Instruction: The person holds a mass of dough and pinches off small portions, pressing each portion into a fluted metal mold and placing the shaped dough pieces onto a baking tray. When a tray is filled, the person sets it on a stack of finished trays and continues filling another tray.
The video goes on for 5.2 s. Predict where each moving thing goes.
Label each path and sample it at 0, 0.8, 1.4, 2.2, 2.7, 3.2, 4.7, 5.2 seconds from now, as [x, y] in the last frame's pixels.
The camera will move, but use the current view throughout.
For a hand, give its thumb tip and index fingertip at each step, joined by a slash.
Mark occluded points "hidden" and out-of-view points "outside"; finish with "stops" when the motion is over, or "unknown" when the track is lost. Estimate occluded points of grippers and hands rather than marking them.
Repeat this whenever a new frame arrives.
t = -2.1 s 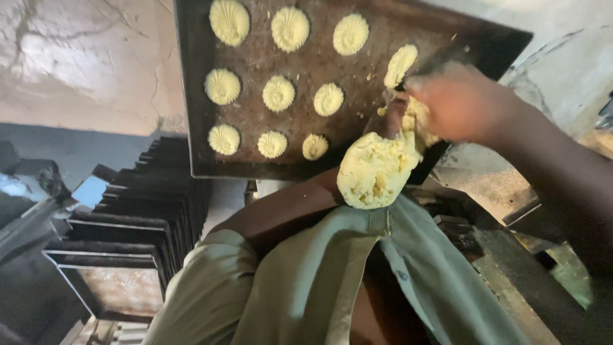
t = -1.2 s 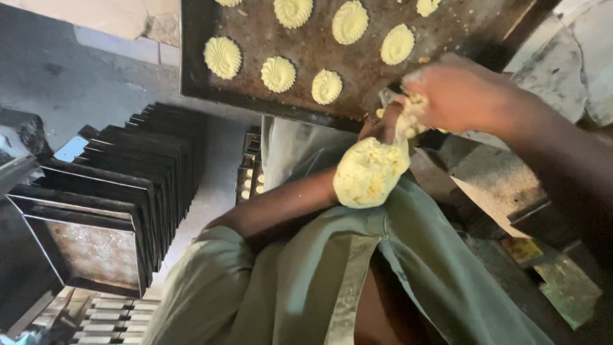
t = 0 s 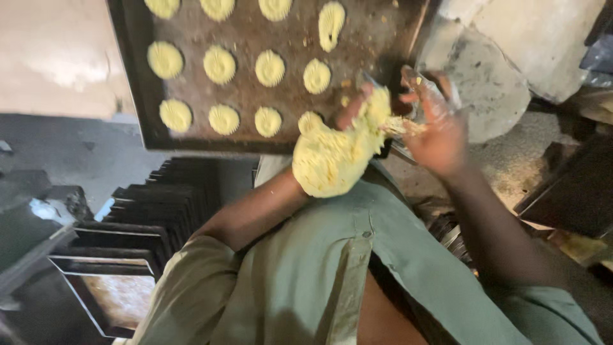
yellow dough mass: [333, 158] [379, 134] [368, 164] [361, 190] [372, 193] [351, 189] [345, 125] [337, 144]
fluted metal mold nozzle: [367, 81] [393, 54] [385, 93] [373, 129] hidden hidden [361, 46] [358, 62]
left hand: [370, 125]/[376, 105] [410, 114]/[415, 98] [395, 150]/[401, 137] [392, 165]/[398, 152] [396, 195]/[401, 184] [382, 150]/[395, 140] [370, 108]/[374, 85] [362, 112]/[369, 105]
right hand: [408, 122]/[410, 77] [403, 49]/[415, 51] [409, 116]/[414, 105] [400, 142]/[390, 122] [374, 129]/[382, 123] [392, 169]/[388, 105] [388, 66]/[394, 56] [380, 64]/[375, 49]

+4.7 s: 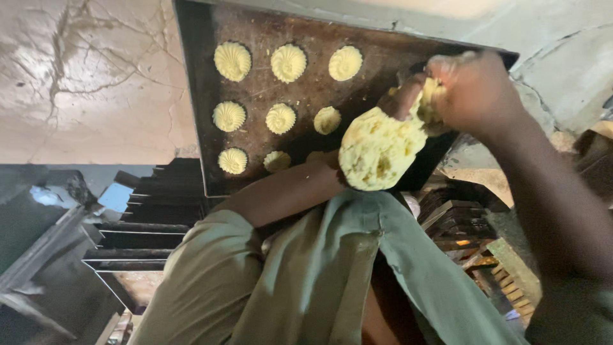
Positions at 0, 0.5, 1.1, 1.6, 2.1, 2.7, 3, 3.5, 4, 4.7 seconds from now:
yellow dough mass: [380, 149] [371, 168] [369, 174] [361, 193] [262, 179] [277, 149] [326, 132] [331, 164] [314, 197] [313, 203]
fluted metal mold nozzle: [405, 77] [402, 95] hidden hidden hidden hidden hidden [360, 48] [367, 142] hidden
left hand: [407, 136]/[411, 112] [400, 142]/[404, 131] [406, 114]/[423, 124] [417, 177]/[424, 147] [328, 141]/[353, 139] [311, 106]/[345, 98] outside/[384, 29] [353, 82]/[385, 29] [366, 200]/[381, 126] [351, 182]/[377, 197]
right hand: [433, 105]/[441, 97] [427, 104]/[424, 89] [429, 205]/[452, 166] [411, 236]/[426, 201] [365, 203]/[357, 161] [303, 189]/[333, 150] [272, 205]/[325, 166] [319, 209]/[383, 165] [362, 168]/[410, 69] [323, 214]/[362, 121]

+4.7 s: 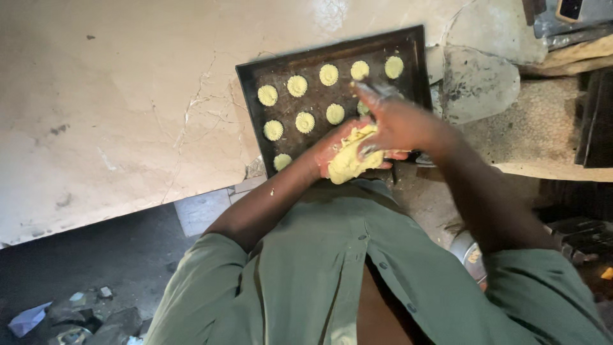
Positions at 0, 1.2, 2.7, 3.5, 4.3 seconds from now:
yellow dough mass: [352, 156] [402, 140] [392, 252] [406, 246] [391, 146]
fluted metal mold nozzle: hidden [395, 105] [417, 240] [432, 237] [404, 118]
dark metal baking tray: [335, 107] [317, 114] [361, 289] [368, 281] [368, 281]
left hand: [365, 119]/[393, 134] [400, 113]/[395, 108] [415, 247]/[401, 250] [429, 243]/[415, 245] [403, 124]/[409, 133]
right hand: [361, 156]/[353, 82] [418, 87]/[420, 74] [370, 328]/[369, 331] [346, 279]/[346, 282] [443, 188]/[442, 193]

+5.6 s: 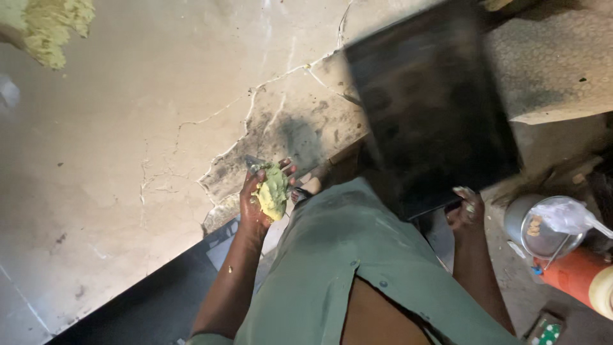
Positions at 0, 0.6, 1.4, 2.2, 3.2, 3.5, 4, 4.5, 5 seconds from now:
yellow dough mass: [272, 192] [296, 204] [333, 206] [279, 185] [267, 140] [270, 156] [280, 178] [292, 186] [286, 197]
fluted metal mold nozzle: [253, 164] [271, 182] [306, 186] [259, 164] [240, 136] [246, 152] [256, 169] [265, 185] [265, 190]
dark metal baking tray: [431, 107] [282, 124] stops
left hand: [262, 173]/[266, 161] [283, 191]/[286, 174] [319, 193]/[324, 181] [260, 168]/[281, 159] [238, 136]/[252, 124] [249, 148]/[263, 138] [249, 169]/[264, 156] [263, 181]/[276, 173] [267, 192]/[276, 178]
right hand: [460, 180]/[454, 176] [412, 109]/[411, 93] [461, 49]/[459, 44] [331, 113]/[326, 102] [241, 131]/[240, 125] [251, 144]/[251, 140] [264, 165]/[258, 156] [274, 173]/[271, 166] [282, 188]/[263, 184]

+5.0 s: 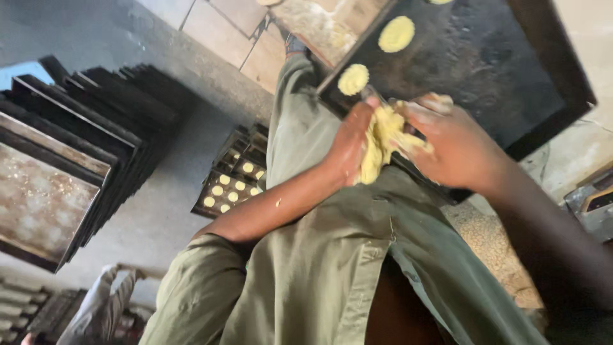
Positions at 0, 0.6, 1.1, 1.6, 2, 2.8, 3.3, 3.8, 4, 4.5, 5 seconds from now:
yellow dough mass: [380, 142] [421, 143] [455, 119] [429, 136] [409, 155] [391, 169] [455, 157] [442, 155] [431, 144] [471, 135] [436, 156]
fluted metal mold nozzle: [371, 95] [435, 95] [457, 61] [423, 80] [412, 103] [382, 115] [466, 105] [449, 115] [444, 110] [473, 87] [431, 109]
left hand: [372, 103]/[391, 107] [443, 98]/[448, 118] [470, 57]/[480, 78] [437, 82]/[447, 102] [421, 103]/[430, 120] [386, 119]/[406, 126] [469, 123]/[485, 124] [455, 123]/[457, 136] [455, 116]/[448, 133] [481, 87]/[493, 99] [446, 110]/[460, 122]
right hand: [403, 144]/[398, 108] [449, 116]/[456, 97] [469, 72]/[483, 62] [448, 103]/[448, 92] [425, 115]/[425, 92] [386, 115]/[396, 113] [522, 187]/[501, 132] [470, 160]/[490, 139] [453, 143]/[460, 120] [477, 97]/[489, 95] [447, 124]/[448, 112]

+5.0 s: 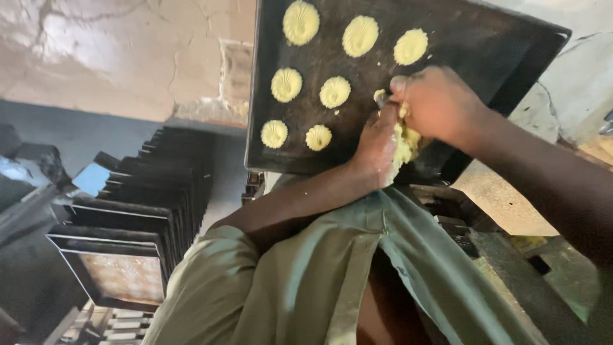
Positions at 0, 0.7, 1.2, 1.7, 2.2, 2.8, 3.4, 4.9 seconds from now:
yellow dough mass: [404, 146] [397, 167] [382, 183] [435, 144] [436, 134] [440, 136] [438, 139] [407, 193]
fluted metal mold nozzle: [382, 99] [377, 136] [362, 143] [417, 92] [430, 93] [439, 81] [423, 99] [396, 150]
left hand: [395, 97]/[417, 102] [386, 137]/[401, 141] [369, 145]/[387, 142] [424, 108]/[451, 106] [444, 100]/[454, 109] [449, 89]/[464, 99] [435, 99]/[451, 109] [403, 152]/[417, 151]
right hand: [405, 108]/[404, 92] [403, 175]/[396, 147] [376, 146]/[376, 134] [441, 184]/[453, 155] [453, 138]/[450, 108] [460, 106]/[467, 81] [453, 115]/[451, 99] [409, 157]/[411, 145]

